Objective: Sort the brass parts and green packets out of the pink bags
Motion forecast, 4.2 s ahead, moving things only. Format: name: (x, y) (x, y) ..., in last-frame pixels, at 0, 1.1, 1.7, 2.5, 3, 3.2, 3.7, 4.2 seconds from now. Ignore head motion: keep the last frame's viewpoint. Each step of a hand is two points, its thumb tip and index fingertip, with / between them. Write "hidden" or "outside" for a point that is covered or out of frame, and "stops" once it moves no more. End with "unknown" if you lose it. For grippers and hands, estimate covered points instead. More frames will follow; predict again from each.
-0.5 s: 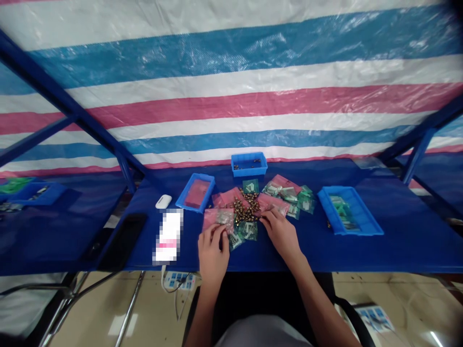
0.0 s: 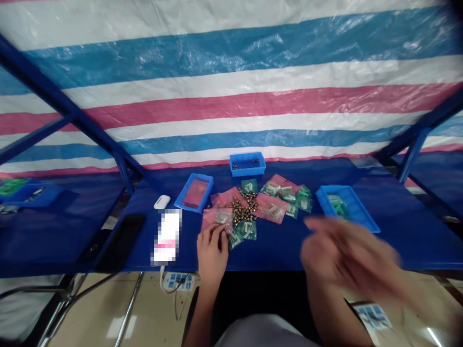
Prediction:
right hand: (302, 215)/(300, 197) (258, 219)/(255, 215) (288, 221)/(279, 208) (260, 218)/(255, 211) (254, 212)/(252, 212) (258, 213)/(256, 212) (272, 184)/(281, 168) (260, 216)/(257, 211)

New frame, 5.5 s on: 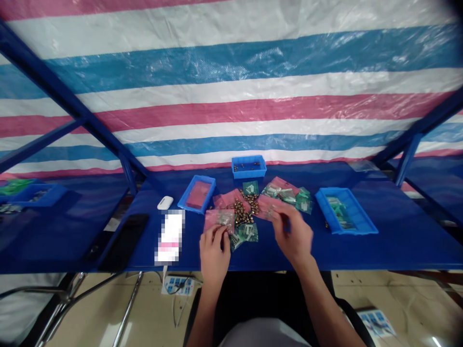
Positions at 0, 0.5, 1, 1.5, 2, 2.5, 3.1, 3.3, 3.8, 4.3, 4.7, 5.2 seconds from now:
pink plastic bag: (268, 207) (268, 207) (268, 207) (271, 209) (296, 203) (266, 232) (269, 239) (265, 234) (249, 238) (240, 257) (245, 251) (251, 264)
left hand: (226, 235)/(228, 227) (225, 235)/(228, 227) (226, 235)/(228, 227) (226, 235)/(227, 228) (224, 236)/(226, 227) (250, 230)/(245, 223) (249, 240)/(251, 231) (255, 246)/(254, 237) (241, 239)/(241, 254) (225, 238)/(228, 247) (247, 252)/(246, 252) (241, 255)/(245, 243)
right hand: (277, 222)/(274, 218) (265, 203)/(264, 199) (268, 209)/(267, 205) (276, 209)/(279, 208) (298, 205)/(306, 197) (267, 230)/(276, 214) (272, 233)/(271, 240) (270, 233)/(269, 237) (258, 246)/(258, 250) (249, 269)/(251, 272) (254, 261)/(251, 272) (260, 265)/(254, 272)

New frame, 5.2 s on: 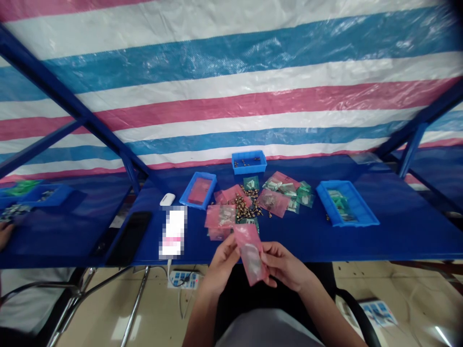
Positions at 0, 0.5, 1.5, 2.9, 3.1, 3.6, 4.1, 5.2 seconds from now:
pink plastic bag: (250, 254) (213, 228) (201, 187) (200, 187) (200, 187) (200, 187) (200, 187) hidden
pink plastic bag: (220, 216) (220, 216) (220, 216) (203, 207) (213, 210) (264, 234) (254, 248) (199, 189)
left hand: (242, 247)/(246, 236) (210, 228)/(207, 227) (197, 186)/(197, 180) (199, 211)/(197, 210) (211, 213)/(203, 207) (246, 236)/(253, 227) (247, 246)/(256, 239) (194, 187)/(200, 183)
right hand: (261, 256)/(255, 264) (260, 242)/(254, 253) (276, 224)/(268, 231) (274, 224)/(266, 231) (273, 226)/(268, 230) (267, 239)/(264, 243) (265, 244)/(259, 233) (276, 234)/(269, 233)

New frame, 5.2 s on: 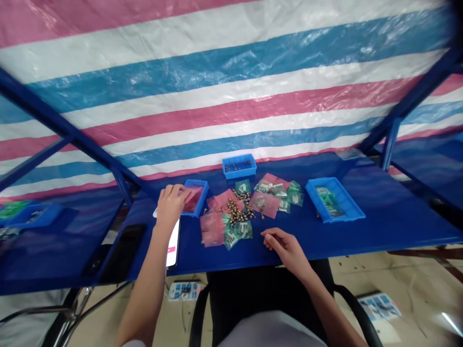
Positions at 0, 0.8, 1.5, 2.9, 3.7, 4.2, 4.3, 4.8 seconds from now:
pink plastic bag: (212, 228) (212, 228) (212, 228) (240, 240) (244, 246) (190, 199) (183, 194) (191, 197)
left hand: (186, 195)/(192, 191) (184, 204)/(194, 199) (210, 213)/(210, 206) (231, 228)/(229, 221) (246, 250)/(248, 245) unknown
right hand: (267, 236)/(262, 235) (267, 234)/(261, 233) (266, 235)/(260, 234) (249, 242)/(248, 247) (254, 244)/(250, 241) (262, 231)/(259, 229) stops

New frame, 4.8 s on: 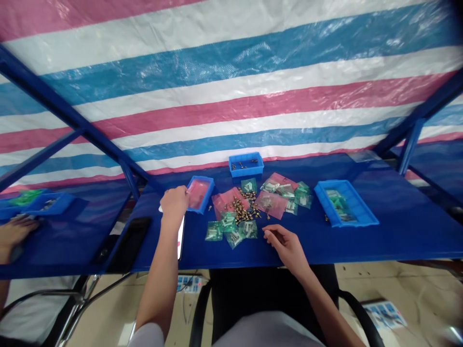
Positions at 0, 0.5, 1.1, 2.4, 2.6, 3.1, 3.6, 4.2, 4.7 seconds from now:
green packet: (249, 229) (249, 229) (249, 228) (341, 202) (341, 202) (341, 202) (341, 202) hidden hidden
green packet: (229, 222) (229, 222) (229, 222) (229, 218) (218, 223) (260, 243) (293, 227) (340, 204) (340, 204)
left hand: (188, 194)/(187, 193) (199, 196)/(203, 187) (224, 219)/(225, 210) (226, 229)/(227, 222) (213, 226)/(210, 221) (253, 243)/(249, 245) (223, 232)/(222, 228) (224, 239)/(220, 225) (213, 233)/(213, 228)
right hand: (267, 232)/(263, 231) (266, 232)/(262, 231) (258, 237)/(255, 231) (333, 219)/(336, 208) (298, 231)/(294, 220) (258, 246)/(259, 249) unknown

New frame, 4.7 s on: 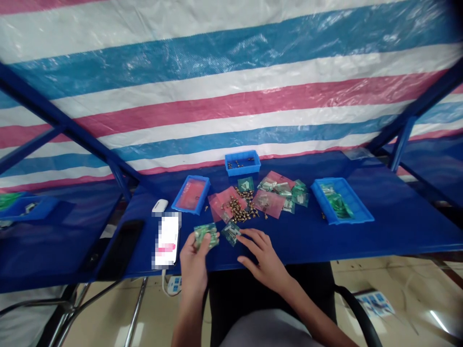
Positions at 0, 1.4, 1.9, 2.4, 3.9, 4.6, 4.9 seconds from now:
green packet: (206, 235) (319, 226) (340, 199) (340, 199) (340, 199) hidden hidden
green packet: (231, 232) (231, 232) (237, 233) (247, 254) (369, 203) (335, 193) (340, 201)
left hand: (210, 235)/(210, 230) (240, 239)/(246, 234) (242, 248)/(239, 233) (246, 249)/(248, 251) (229, 232)/(226, 227) (232, 233)/(231, 230) (234, 233)/(235, 230)
right hand: (241, 257)/(236, 238) (318, 240)/(319, 230) (293, 232)/(296, 221) (269, 250)/(259, 239) (352, 219)/(352, 208) (320, 194)/(322, 188) (300, 201)/(300, 192)

